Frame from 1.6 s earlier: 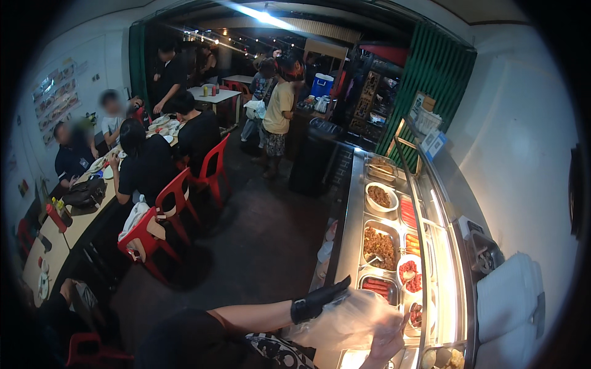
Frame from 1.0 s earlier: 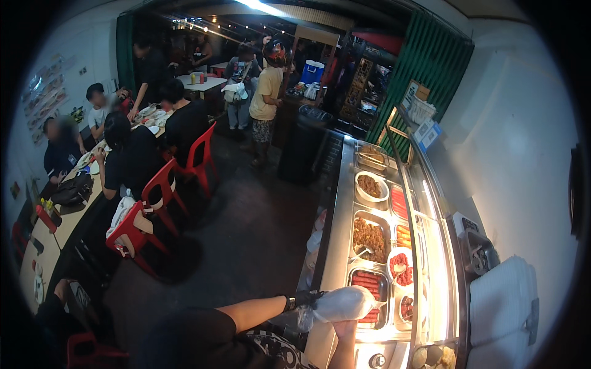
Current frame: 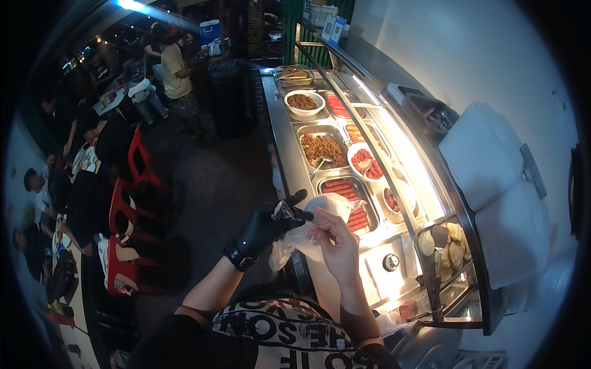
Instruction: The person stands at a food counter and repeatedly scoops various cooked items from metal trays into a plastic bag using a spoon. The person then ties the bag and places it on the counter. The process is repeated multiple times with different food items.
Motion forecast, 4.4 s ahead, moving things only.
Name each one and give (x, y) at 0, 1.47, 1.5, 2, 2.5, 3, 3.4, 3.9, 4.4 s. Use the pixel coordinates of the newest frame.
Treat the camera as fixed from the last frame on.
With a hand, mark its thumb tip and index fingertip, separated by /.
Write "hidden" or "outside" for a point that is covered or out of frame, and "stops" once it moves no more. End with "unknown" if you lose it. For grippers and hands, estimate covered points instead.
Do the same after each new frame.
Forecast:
bunch of flat clear plastic bags: (385, 275) (385, 275) (385, 275) (374, 275) (376, 273) (371, 280) (371, 275) (351, 275) (310, 266)
clear plastic bag: (295, 244) (331, 213) stops
left hand: (299, 223)/(303, 209) (274, 235)/(277, 236) (272, 236)/(275, 237) (257, 257)/(259, 257) (291, 278)/(296, 275) (362, 275)/(367, 275) (358, 285)/(364, 285) (344, 271)/(347, 260) (301, 270)/(321, 238)
right hand: (318, 232)/(318, 211) (335, 247)/(332, 239) (339, 256)/(337, 248) (351, 275)/(350, 272) (363, 276)/(377, 265) (381, 275)/(387, 270) (392, 260)/(395, 263) (368, 258)/(354, 249) (329, 265)/(331, 255)

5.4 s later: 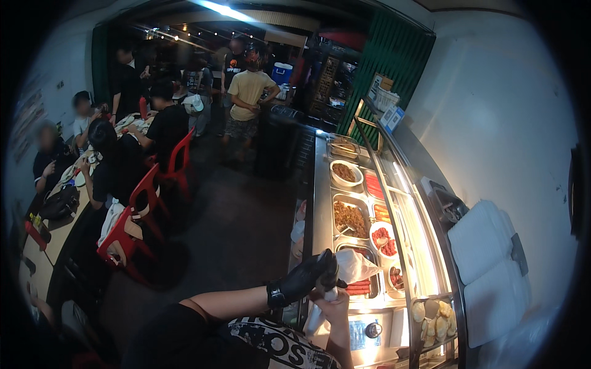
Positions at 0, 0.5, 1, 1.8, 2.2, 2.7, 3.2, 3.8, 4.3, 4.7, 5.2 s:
bunch of flat clear plastic bags: (320, 303) (315, 287) (304, 290) (291, 285) (284, 281) (314, 293) (319, 284) (325, 294) (325, 300) (320, 301) (319, 303)
left hand: (329, 256)/(331, 273) (317, 257)/(326, 269) (319, 277)/(324, 287) (304, 268)/(308, 266) (293, 263)/(297, 252) (314, 278)/(317, 259) (296, 249)/(297, 251) (310, 258)/(311, 245) (312, 257)/(316, 256) (312, 264)/(313, 256) (316, 270)/(316, 262)
right hand: (312, 297)/(314, 286) (305, 294)/(306, 293) (294, 300)/(297, 292) (294, 292)/(300, 282) (293, 289)/(299, 286) (329, 277)/(332, 271) (329, 274)/(333, 265) (333, 277)/(340, 265) (331, 284)/(338, 271) (330, 287)/(340, 272) (328, 284)/(331, 274)

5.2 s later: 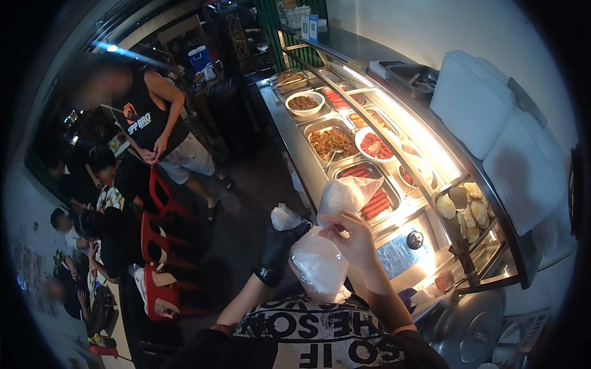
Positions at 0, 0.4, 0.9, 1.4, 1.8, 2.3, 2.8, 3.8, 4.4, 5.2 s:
bunch of flat clear plastic bags: (318, 264) (326, 267) (329, 262) (321, 255) (313, 252) (315, 256) (327, 262) (330, 262) (305, 256) (316, 268)
clear plastic bag: hidden (330, 246) (342, 212) (348, 207) (345, 195) (345, 195) (345, 195) hidden hidden hidden
clear plastic bag: hidden hidden hidden hidden hidden hidden (327, 240) (354, 209) (332, 198) (332, 198)
left hand: (306, 224)/(303, 215) (310, 218)/(313, 223) (312, 188)/(329, 190) (318, 220)/(320, 220) (303, 212)/(312, 214) (307, 220)/(308, 213) (315, 214)/(320, 218) (327, 217)/(331, 219) (295, 209)/(309, 212) (313, 224)/(316, 227)
right hand: (327, 231)/(324, 219) (345, 229)/(340, 231) (377, 185)/(364, 173) (361, 208)/(349, 206) (329, 234)/(329, 221) (329, 232)/(322, 215) (339, 223)/(336, 226) (363, 202)/(351, 205) (318, 239)/(321, 226) (333, 229)/(329, 235)

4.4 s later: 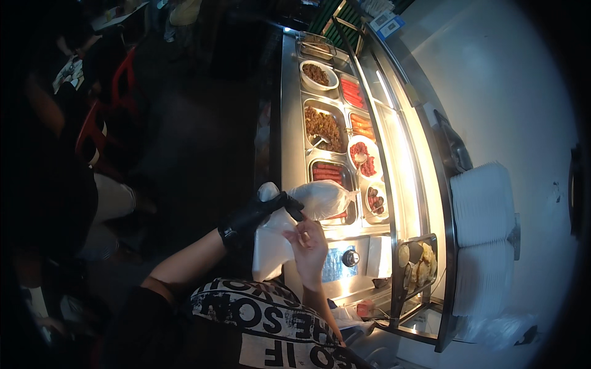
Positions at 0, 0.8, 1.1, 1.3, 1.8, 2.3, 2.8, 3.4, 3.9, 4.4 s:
bunch of flat clear plastic bags: (272, 247) (280, 266) (287, 273) (305, 255) (259, 242) (265, 252) (286, 260) (293, 257) (267, 239) (255, 232)
clear plastic bag: hidden (296, 249) (316, 239) (336, 216) (310, 205) (330, 203) (330, 203) hidden hidden hidden
clear plastic bag: hidden hidden hidden hidden hidden hidden hidden (421, 249) (341, 203) (336, 206)
left hand: (287, 196)/(297, 205) (298, 221)/(296, 223) (296, 187)/(301, 204) (321, 190)/(323, 194) (277, 221)/(280, 207) (279, 239)/(294, 218) (294, 219)/(300, 213) (313, 189)/(329, 198) (287, 195)/(292, 201) (259, 195)/(260, 201)
right hand: (289, 233)/(299, 222) (324, 242)/(316, 245) (372, 226)/(375, 209) (376, 210)/(372, 191) (322, 208)/(313, 202) (298, 238)/(324, 208) (310, 238)/(309, 235) (379, 220)/(370, 203) (327, 203)/(316, 197) (321, 226)/(319, 223)

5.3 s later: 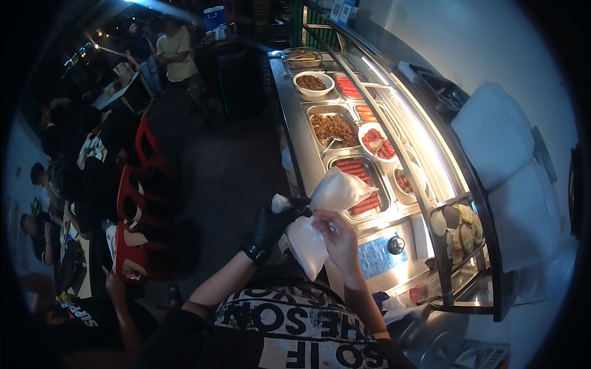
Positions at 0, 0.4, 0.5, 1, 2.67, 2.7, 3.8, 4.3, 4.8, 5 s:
bunch of flat clear plastic bags: (307, 244) (315, 245) (314, 247) (316, 255) (301, 261) (303, 261) (303, 245) (296, 244) (300, 242) (305, 240)
clear plastic bag: hidden hidden hidden (345, 209) (342, 191) (342, 191) hidden hidden hidden hidden
clear plastic bag: hidden hidden hidden hidden (312, 228) (315, 228) (337, 202) (343, 189) stops
left hand: (301, 209)/(303, 201) (309, 206)/(312, 210) (309, 208)/(311, 214) (312, 174)/(328, 179) (303, 198)/(305, 206) (307, 201)/(309, 209) (308, 204)/(311, 208) (289, 190)/(299, 197) (294, 208)/(295, 200) (302, 204)/(305, 201)
right hand: (319, 224)/(317, 215) (334, 215)/(328, 215) (339, 215)/(333, 220) (393, 190)/(373, 182) (331, 211)/(325, 208) (336, 211)/(331, 208) (345, 206)/(336, 201) (303, 235)/(315, 207) (315, 224)/(316, 207) (320, 221)/(320, 210)

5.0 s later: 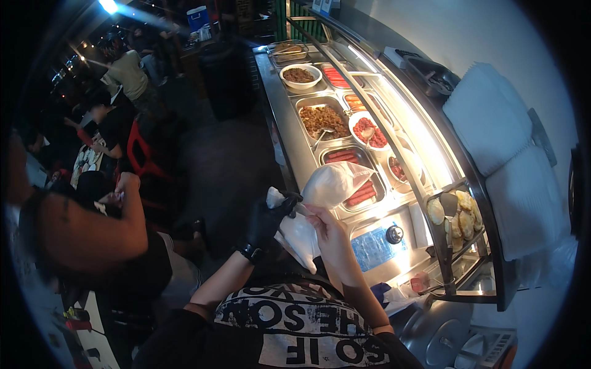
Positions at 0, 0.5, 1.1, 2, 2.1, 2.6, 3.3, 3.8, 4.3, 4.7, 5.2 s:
bunch of flat clear plastic bags: (298, 238) (313, 252) (294, 243) (292, 244) (298, 246) (308, 246) (301, 239) (292, 242) (299, 235) (314, 243) (309, 245)
clear plastic bag: hidden (334, 218) (332, 193) (328, 186) (328, 186) hidden hidden hidden hidden hidden hidden
clear plastic bag: hidden hidden hidden hidden hidden (287, 231) (338, 177) (336, 179) (336, 179) (336, 179) hidden
clear plastic bag: hidden hidden hidden hidden hidden hidden hidden hidden hidden (325, 222) (338, 198)
left hand: (292, 201)/(295, 197) (290, 167)/(308, 179) (293, 206)/(294, 209) (290, 205)/(292, 195) (293, 206)/(295, 199) (290, 191)/(307, 199) (304, 192)/(310, 196) (287, 206)/(293, 208) (299, 207)/(302, 195) (317, 198)/(315, 208) (308, 172)/(320, 175)
right hand: (312, 218)/(311, 206) (381, 189)/(375, 178) (340, 199)/(331, 196) (305, 214)/(306, 204) (309, 214)/(308, 208) (355, 207)/(348, 199) (341, 193)/(330, 191) (344, 211)/(342, 209) (314, 218)/(314, 206) (344, 206)/(337, 208) (368, 177)/(356, 168)

